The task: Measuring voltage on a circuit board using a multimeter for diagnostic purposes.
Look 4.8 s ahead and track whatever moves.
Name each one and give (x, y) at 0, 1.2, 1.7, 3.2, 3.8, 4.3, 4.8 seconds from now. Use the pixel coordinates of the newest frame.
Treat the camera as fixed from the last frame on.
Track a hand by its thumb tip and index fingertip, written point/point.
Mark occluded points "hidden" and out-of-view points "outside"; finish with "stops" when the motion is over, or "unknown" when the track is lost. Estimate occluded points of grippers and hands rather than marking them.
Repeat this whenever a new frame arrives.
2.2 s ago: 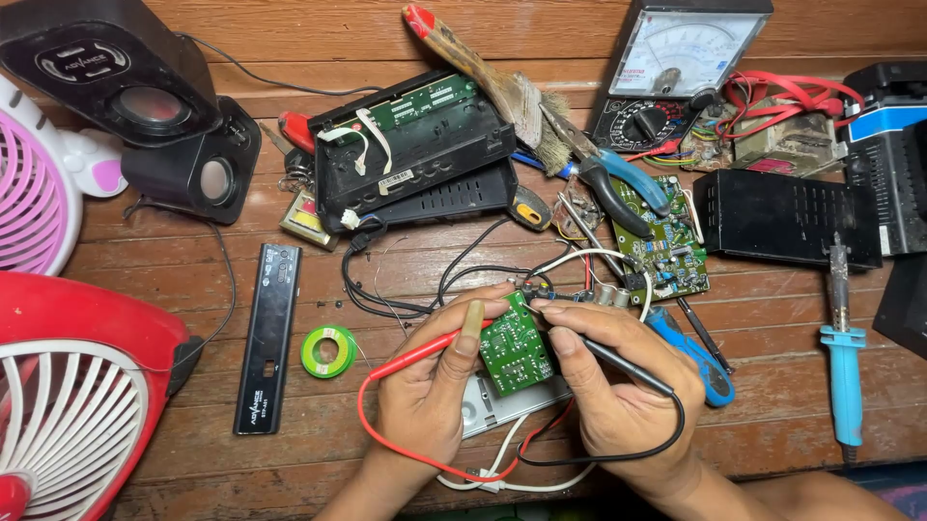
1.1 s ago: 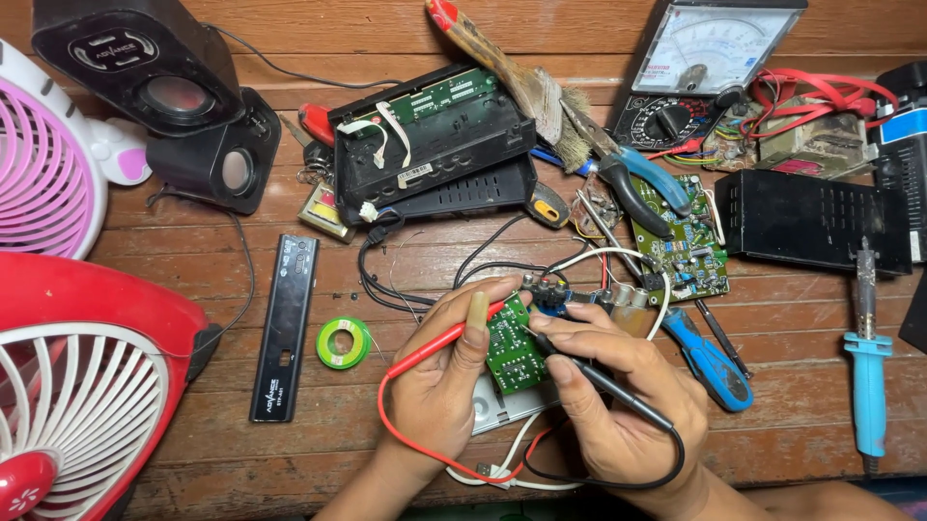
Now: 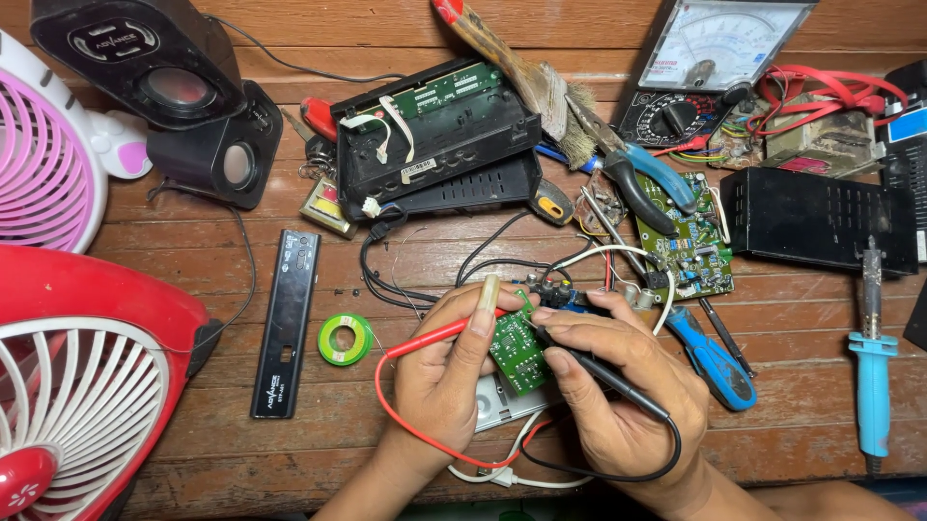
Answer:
small green and tan circuit board: (519, 349) (519, 352) (521, 352) (552, 306) (552, 304) (529, 316) (522, 314)
black multimeter probe: (604, 375) (598, 378) (604, 379) (660, 336) (655, 343) (646, 380) (598, 378)
left hand: (485, 311)/(521, 306) (483, 314)/(521, 307) (486, 314)/(523, 307) (456, 308)/(487, 277) (491, 321)/(494, 308) (470, 311)/(486, 300) (471, 308)/(480, 304)
right hand: (556, 352)/(554, 332) (545, 345)/(537, 337) (550, 343)/(541, 331) (586, 325)/(605, 291) (584, 323)/(605, 297) (613, 352)/(605, 279) (565, 360)/(557, 340)

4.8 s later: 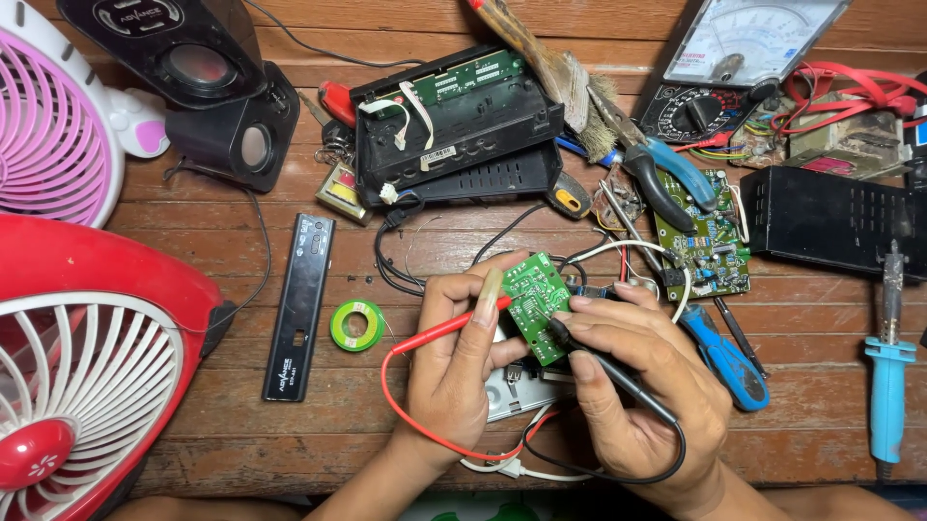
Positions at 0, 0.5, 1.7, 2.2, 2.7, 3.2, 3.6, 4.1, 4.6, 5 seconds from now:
right hand: (583, 355)/(574, 334) (572, 354)/(563, 341) (568, 352)/(554, 342) (567, 351)/(555, 341) (574, 350)/(562, 340) (582, 346)/(570, 326) (578, 345)/(568, 324) (574, 346)/(564, 329) stops

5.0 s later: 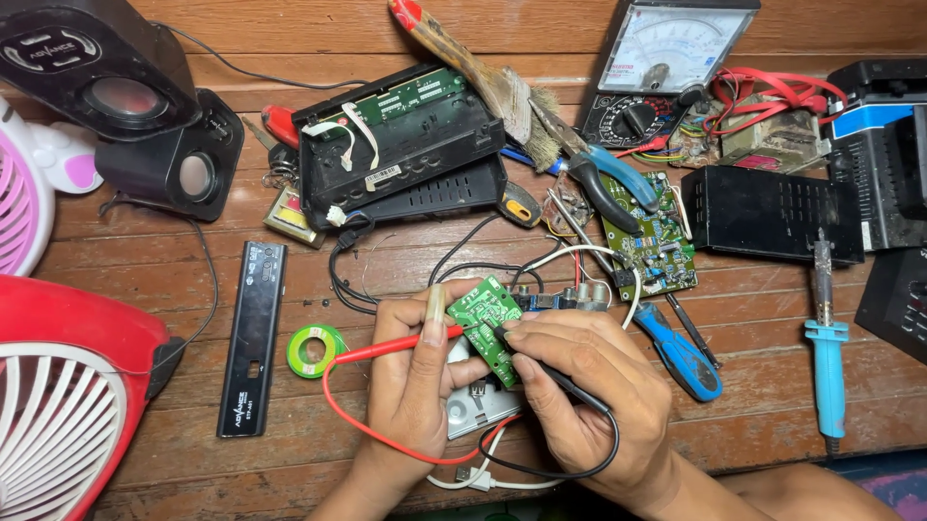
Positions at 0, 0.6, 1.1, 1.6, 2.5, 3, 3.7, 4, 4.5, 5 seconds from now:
small green and tan circuit board: (488, 327) (488, 328) (489, 328) (490, 327) (530, 326) (517, 349) (520, 338) (517, 336) (567, 301) (550, 306)
red multimeter probe: (395, 344) (397, 345) (396, 345) (398, 345) (381, 360) (394, 337) (413, 354) (414, 353) (411, 340) (399, 327)
black multimeter probe: (558, 378) (560, 378) (559, 378) (563, 375) (619, 352) (598, 351) (574, 358) (580, 344) (632, 309) (616, 326)
left hand: (435, 323)/(450, 318) (435, 318)/(454, 315) (437, 319)/(452, 317) (439, 318)/(454, 316) (410, 339)/(429, 322) (439, 319)/(438, 305) (468, 340)/(471, 315) (467, 341)/(473, 316) (464, 325)/(450, 302) (449, 312)/(448, 298)
right hand: (524, 358)/(512, 342) (524, 354)/(511, 342) (525, 355)/(512, 343) (527, 356)/(517, 340) (533, 348)/(569, 319) (550, 383)/(544, 371) (538, 371)/(527, 369) (539, 377)/(522, 360) (556, 329)/(593, 304) (542, 340)/(577, 313)

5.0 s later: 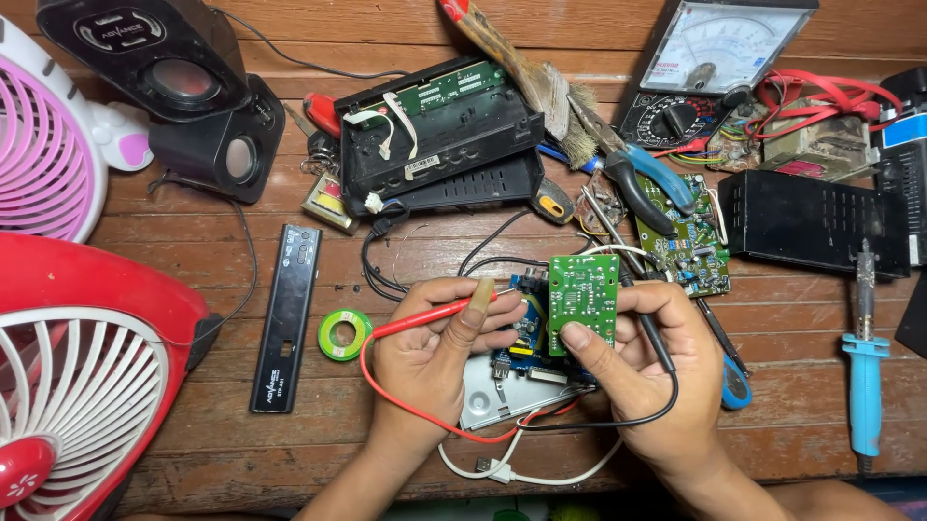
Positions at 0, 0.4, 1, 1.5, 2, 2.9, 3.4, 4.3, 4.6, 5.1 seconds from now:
small green and tan circuit board: (582, 302) (556, 312) (555, 317) (543, 313) (564, 317) (537, 321) (540, 322) (559, 333) (560, 336) (577, 308)
red multimeter probe: (432, 314) (441, 330) (454, 339) (444, 330) (416, 325) (419, 331) (428, 335) (449, 354) (453, 355) (441, 348)
black multimeter probe: (649, 326) (623, 318) (616, 319) (636, 322) (641, 320) (578, 342) (577, 337) (600, 348) (602, 348) (666, 333)
left hand: (483, 302)/(481, 289) (496, 322)/(501, 312) (506, 330)/(520, 324) (491, 317)/(508, 300) (455, 308)/(473, 294) (463, 311)/(475, 300) (470, 315)/(486, 299) (487, 343)/(508, 312) (495, 343)/(515, 312) (482, 331)/(504, 302)
right hand: (572, 336)/(609, 311) (561, 340)/(574, 300) (542, 343)/(576, 300) (567, 328)/(586, 283) (587, 333)/(596, 329) (559, 340)/(548, 345) (562, 353)/(550, 348) (592, 376)/(570, 354) (596, 376)/(570, 353) (606, 335)/(615, 322)

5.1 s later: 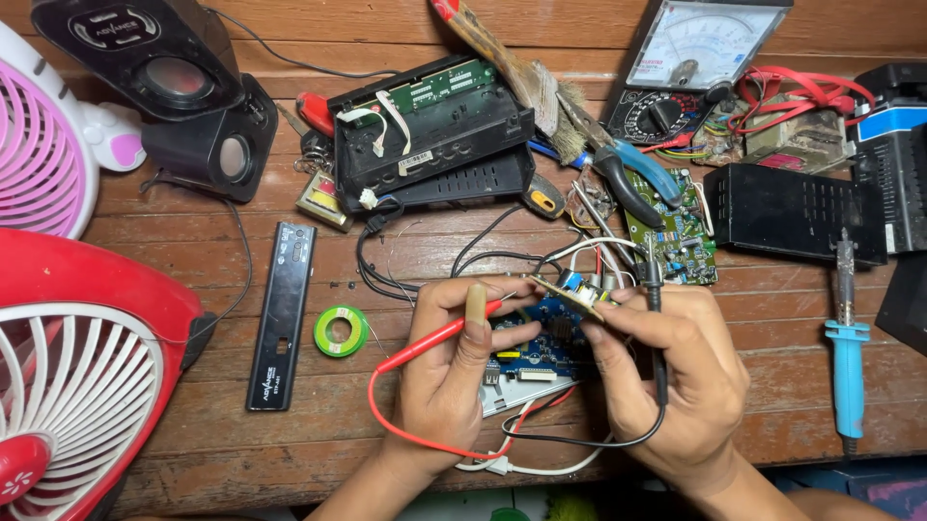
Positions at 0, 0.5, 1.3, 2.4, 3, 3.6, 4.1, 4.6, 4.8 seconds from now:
small green and tan circuit board: (569, 297) (584, 295) (540, 302) (511, 312) (514, 316) stops
red multimeter probe: (437, 337) (437, 324) stops
black multimeter probe: (655, 318) (663, 318) (618, 318) (609, 323) (619, 342) stops
left hand: (477, 318)/(498, 292) (491, 306)/(495, 289) (483, 308)/(494, 292) (475, 294)/(494, 280) (482, 296)/(503, 279) (487, 303)/(514, 282) stops
right hand: (597, 323)/(606, 309) (603, 314)/(613, 286) (558, 321)/(566, 290) (612, 319)/(613, 258) (577, 323)/(571, 293) (585, 319)/(580, 296) stops

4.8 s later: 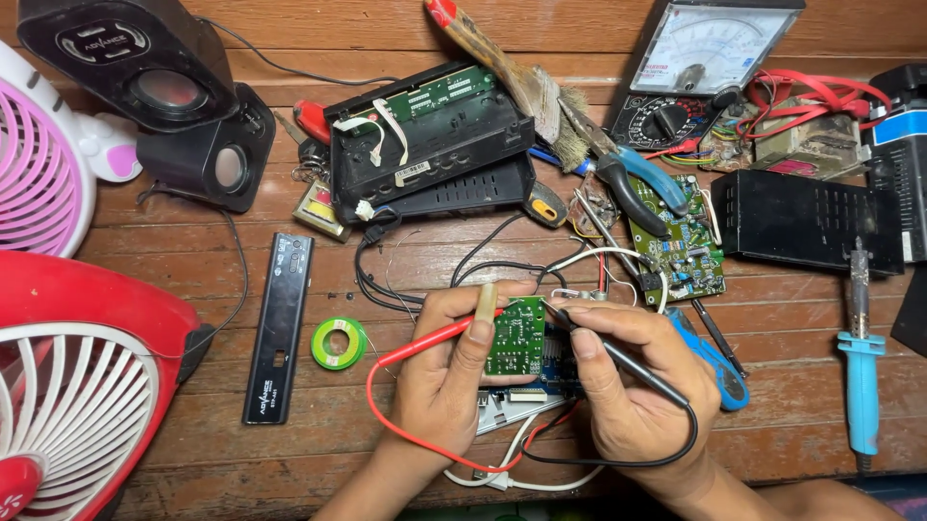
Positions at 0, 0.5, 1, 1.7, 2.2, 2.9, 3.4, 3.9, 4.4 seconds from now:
black multimeter probe: (626, 362) (623, 358) (623, 358) (629, 352) (618, 371) (625, 348) (615, 345) (600, 354) (594, 358)
left hand: (483, 323)/(504, 295) (479, 324)/(502, 294) (479, 322)/(503, 296) (481, 314)/(498, 298) (474, 305)/(496, 292) (463, 308)/(494, 299) (457, 310)/(488, 300) stops
right hand: (583, 338)/(579, 316) (584, 337)/(576, 315) (584, 335)/(575, 313) (588, 330)/(584, 305) (574, 347)/(563, 321) (583, 334)/(581, 306) (589, 334)/(584, 307) (570, 341)/(564, 316) (567, 345)/(556, 321)

